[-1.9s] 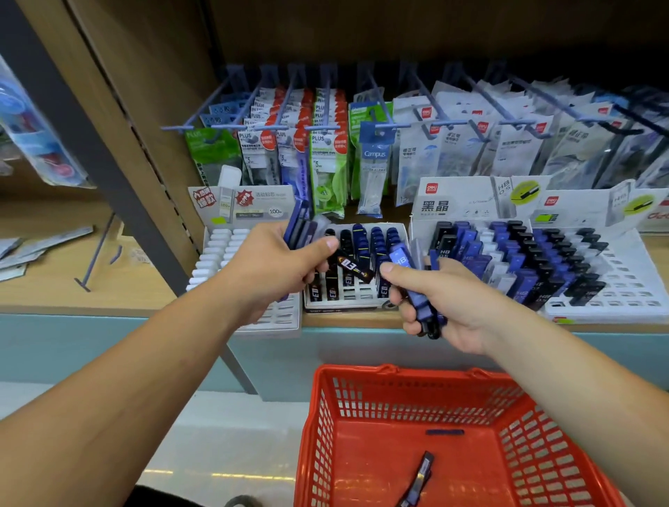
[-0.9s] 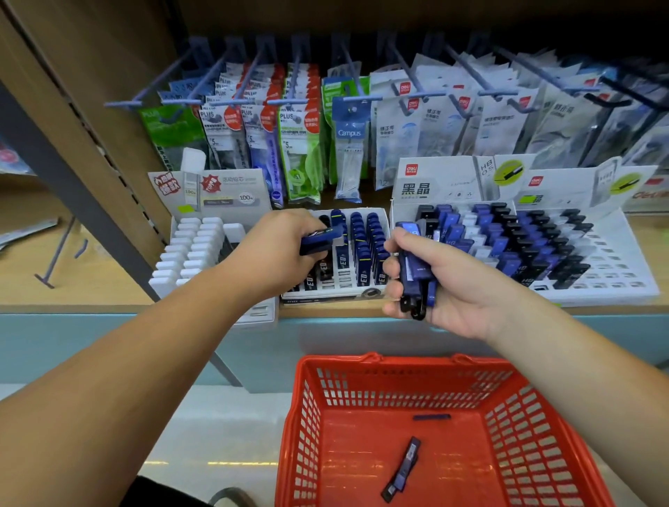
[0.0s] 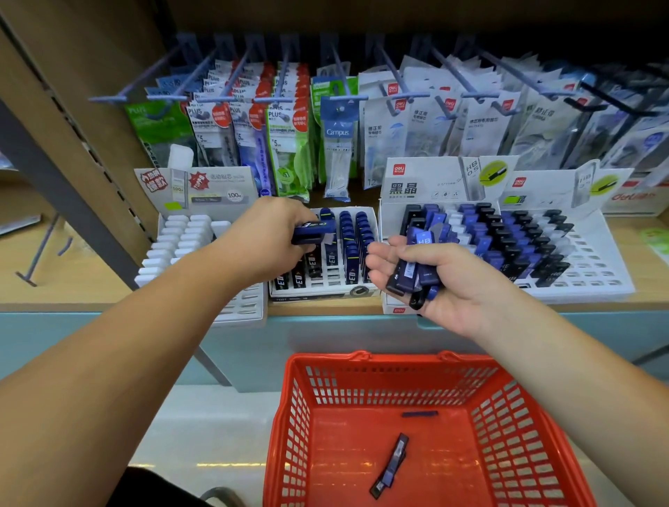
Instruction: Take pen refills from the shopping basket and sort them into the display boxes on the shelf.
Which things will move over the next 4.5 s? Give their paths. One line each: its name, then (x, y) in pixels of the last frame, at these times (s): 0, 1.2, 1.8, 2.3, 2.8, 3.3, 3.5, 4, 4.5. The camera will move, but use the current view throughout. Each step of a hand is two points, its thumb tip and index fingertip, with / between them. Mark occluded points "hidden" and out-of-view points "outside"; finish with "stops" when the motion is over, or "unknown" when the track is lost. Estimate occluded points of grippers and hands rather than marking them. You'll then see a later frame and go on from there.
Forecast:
small bunch of mixed refill cases: (314, 231) (321, 230) (337, 263) (337, 260) (287, 219) (287, 215) (283, 209) (298, 237) (317, 252)
large bunch of blue and black refill cases: (415, 274) (414, 261) (408, 233) (445, 221) (416, 252) (377, 293) (368, 292) (374, 297) (397, 288)
black 2B refill case: hidden hidden hidden (402, 262) (334, 251) (330, 256) (323, 262) (309, 269) (315, 274)
left hand: (309, 245)/(310, 248) (330, 242)/(320, 247) (384, 270)/(371, 279) (374, 284)/(377, 273) (304, 231)/(303, 229) (310, 226)/(291, 247) (314, 218)/(299, 238) (304, 249)/(289, 255) (313, 260)/(310, 261)
right hand: (392, 256)/(383, 245) (399, 247)/(397, 231) (391, 211)/(406, 190) (430, 200)/(443, 187) (396, 241)/(401, 230) (348, 272)/(347, 277) (335, 275)/(337, 279) (350, 279)/(339, 286) (372, 279)/(355, 269)

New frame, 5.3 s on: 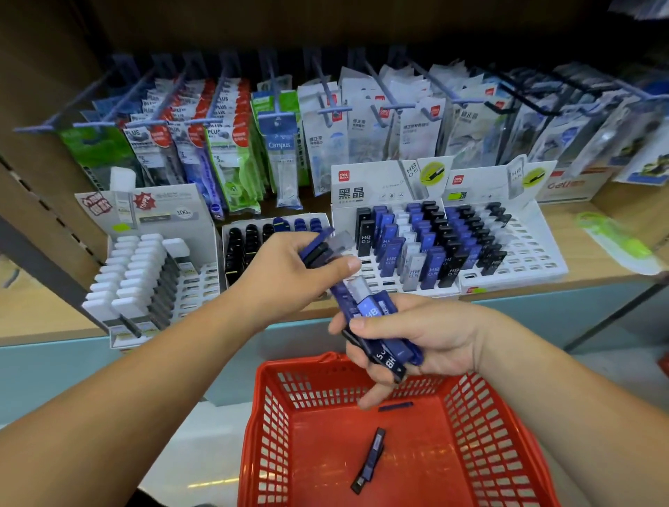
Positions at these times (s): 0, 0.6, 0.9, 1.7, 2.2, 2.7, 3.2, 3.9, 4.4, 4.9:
small bunch of mixed refill cases: (325, 249) (338, 279) (309, 250) (245, 234) (242, 237) (223, 244) (215, 259) (265, 278) (264, 273) (272, 258)
large bunch of blue and black refill cases: (376, 326) (372, 338) (367, 338) (366, 226) (333, 212) (331, 203) (299, 232) (325, 222) (341, 241) (358, 246)
dark blue 2B refill case: hidden hidden (362, 290) (315, 252) (275, 237) (289, 235) (283, 261) hidden hidden hidden
blue HB refill case: hidden hidden hidden hidden hidden hidden hidden hidden (292, 292) (309, 284)
left hand: (356, 260)/(330, 275) (363, 317)/(355, 312) (345, 270)/(330, 271) (269, 243)/(249, 255) (272, 252)/(255, 266) (255, 252)/(236, 264) (238, 252)/(252, 257) (285, 281)/(288, 294) (286, 283)/(307, 294) (295, 268)/(281, 288)
right hand: (346, 332)/(330, 337) (349, 366)/(332, 350) (350, 355)/(336, 342) (332, 240)/(337, 237) (293, 220)/(297, 221) (302, 216)/(308, 217) (289, 248)/(297, 248) (290, 229)/(292, 234) (302, 252)/(308, 254) (318, 248)/(318, 256)

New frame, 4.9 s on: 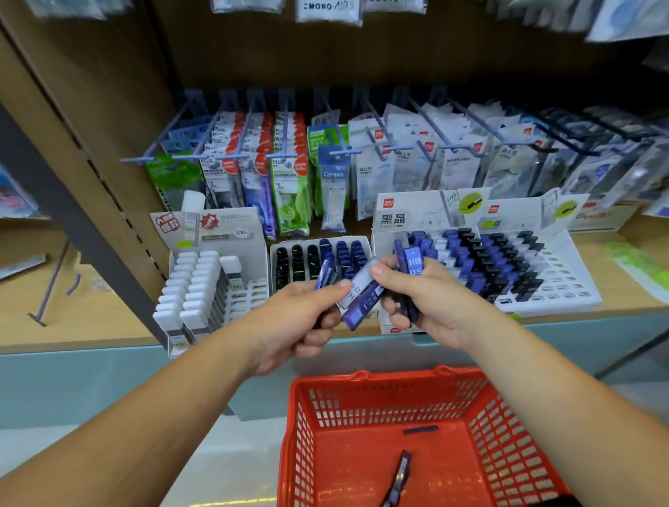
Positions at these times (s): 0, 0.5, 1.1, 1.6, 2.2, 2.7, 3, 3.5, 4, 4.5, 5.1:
small bunch of mixed refill cases: (330, 278) (410, 277) (399, 256) (392, 243) (426, 264) (442, 252) (446, 257) (413, 253) (422, 277) (389, 215) (388, 230)
large bunch of blue and black refill cases: (410, 270) (490, 280) (521, 274) (503, 290) (519, 313) (509, 320) (497, 330) (526, 281) (482, 275) (472, 288) (476, 286)
blue HB refill case: (364, 304) (433, 313) (459, 277) (442, 292) (441, 291) (455, 297) hidden hidden hidden hidden hidden
clear HB refill case: hidden hidden hidden hidden hidden hidden hidden (469, 281) (432, 330) (394, 248) (389, 251)
left hand: (350, 288)/(339, 307) (435, 282)/(426, 300) (433, 264)/(429, 275) (418, 260)/(416, 253) (432, 274)/(435, 274) (463, 263)/(454, 276) (472, 276)/(458, 287) (438, 268)/(437, 277) (444, 296)/(450, 275) (394, 228)/(395, 229) (383, 237)/(387, 240)
right hand: (370, 270)/(372, 278) (445, 279)/(446, 282) (479, 264)/(482, 273) (463, 292)/(464, 296) (508, 259)/(481, 290) (485, 322)/(462, 309) (478, 354)/(458, 337) (496, 281)/(496, 286) (447, 279)/(454, 279) (446, 264)/(441, 275) (458, 272)/(442, 269)

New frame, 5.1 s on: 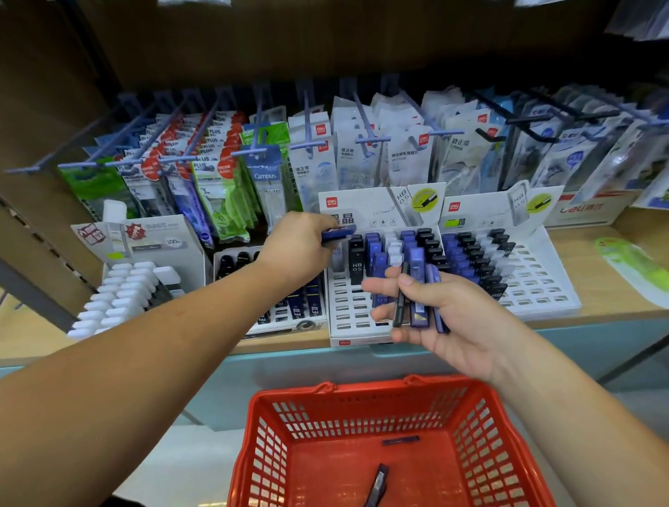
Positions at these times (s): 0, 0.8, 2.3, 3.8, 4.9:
small bunch of mixed refill cases: (337, 234) (340, 220) (352, 264) (333, 270) (395, 289)
large bunch of blue and black refill cases: (418, 296) (412, 290) (436, 306) (400, 317) hidden
left hand: (331, 242)/(335, 245) (365, 233)/(348, 249) (366, 281)/(367, 275) (373, 259)/(377, 273) (431, 303)/(425, 318)
right hand: (397, 281)/(383, 277) (388, 282)/(383, 278) (418, 278)/(426, 303) (361, 325)/(371, 332) (440, 315)/(432, 322)

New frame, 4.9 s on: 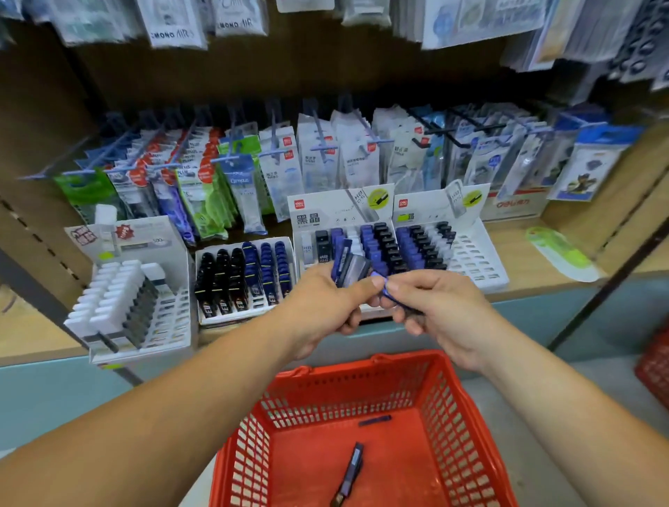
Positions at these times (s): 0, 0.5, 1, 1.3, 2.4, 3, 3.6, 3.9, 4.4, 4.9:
small bunch of mixed refill cases: (350, 267) (386, 255) (387, 265) (385, 273) (364, 236) (392, 250) (379, 252) (384, 234) (429, 190) (428, 215)
blue HB refill case: (395, 296) (436, 261) (431, 268) (424, 271) hidden hidden hidden hidden hidden hidden
blue HB refill case: hidden hidden hidden hidden (412, 251) (433, 262) (423, 276) stops
black HB refill case: hidden hidden hidden hidden hidden hidden (415, 256) (426, 254) (481, 236) (463, 236)
left hand: (378, 275)/(376, 289) (414, 274)/(405, 278) (411, 286)/(405, 286) (416, 279)/(414, 287) (400, 242)/(399, 248) (411, 256)/(401, 259) (405, 266)/(405, 267) (415, 246)/(413, 248) (455, 201)/(444, 210) (446, 217)/(446, 228)
right hand: (386, 285)/(381, 292) (464, 258)/(462, 253) (444, 260)/(435, 259) (430, 260)/(420, 259) (431, 264)/(431, 262) (435, 258)/(433, 248) (454, 235)/(437, 231) (432, 255)/(430, 248) (470, 226)/(477, 227) (467, 231)/(468, 224)

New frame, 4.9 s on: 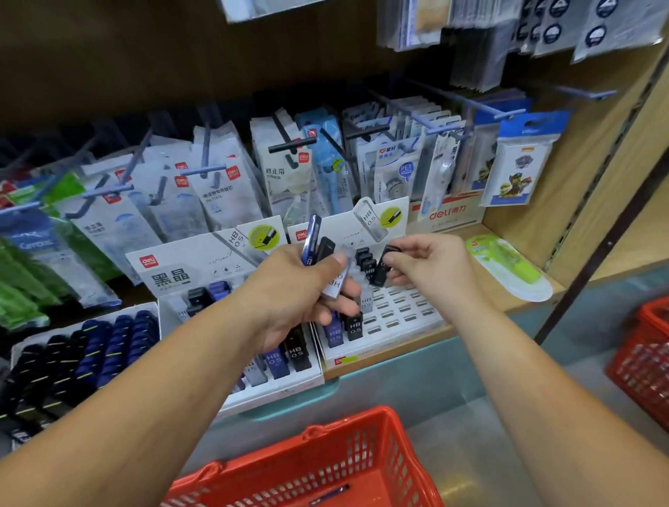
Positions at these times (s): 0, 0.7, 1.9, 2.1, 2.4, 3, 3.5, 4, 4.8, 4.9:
small bunch of mixed refill cases: (323, 253) (328, 257) (324, 254) (329, 259) (327, 266) hidden hidden hidden hidden hidden
clear HB refill case: (337, 279) (360, 283) (376, 294) (368, 302) (370, 304) stops
black HB refill case: hidden hidden (336, 263) (345, 263) (350, 272) (361, 279) (387, 252) (388, 272) (380, 280) (381, 281)
dark blue 2B refill case: hidden hidden hidden hidden hidden (325, 263) (328, 242) (331, 277) (346, 278) (342, 279)
left hand: (346, 255)/(351, 266) (335, 276)/(343, 268) (328, 278)/(335, 274) (330, 281)/(340, 283) (332, 277)/(335, 279) (337, 279)/(345, 278) (322, 258)/(332, 272) (317, 278)/(320, 267) (318, 265)/(321, 281) (315, 265)/(318, 282)
right hand: (388, 260)/(387, 251) (381, 274)/(370, 268) (379, 293)/(378, 284) (378, 301)/(378, 293) (376, 299)/(375, 293) (382, 274)/(363, 264) (391, 258)/(382, 251) (389, 277)/(393, 259) (385, 288)/(376, 284) (384, 288)/(378, 284)

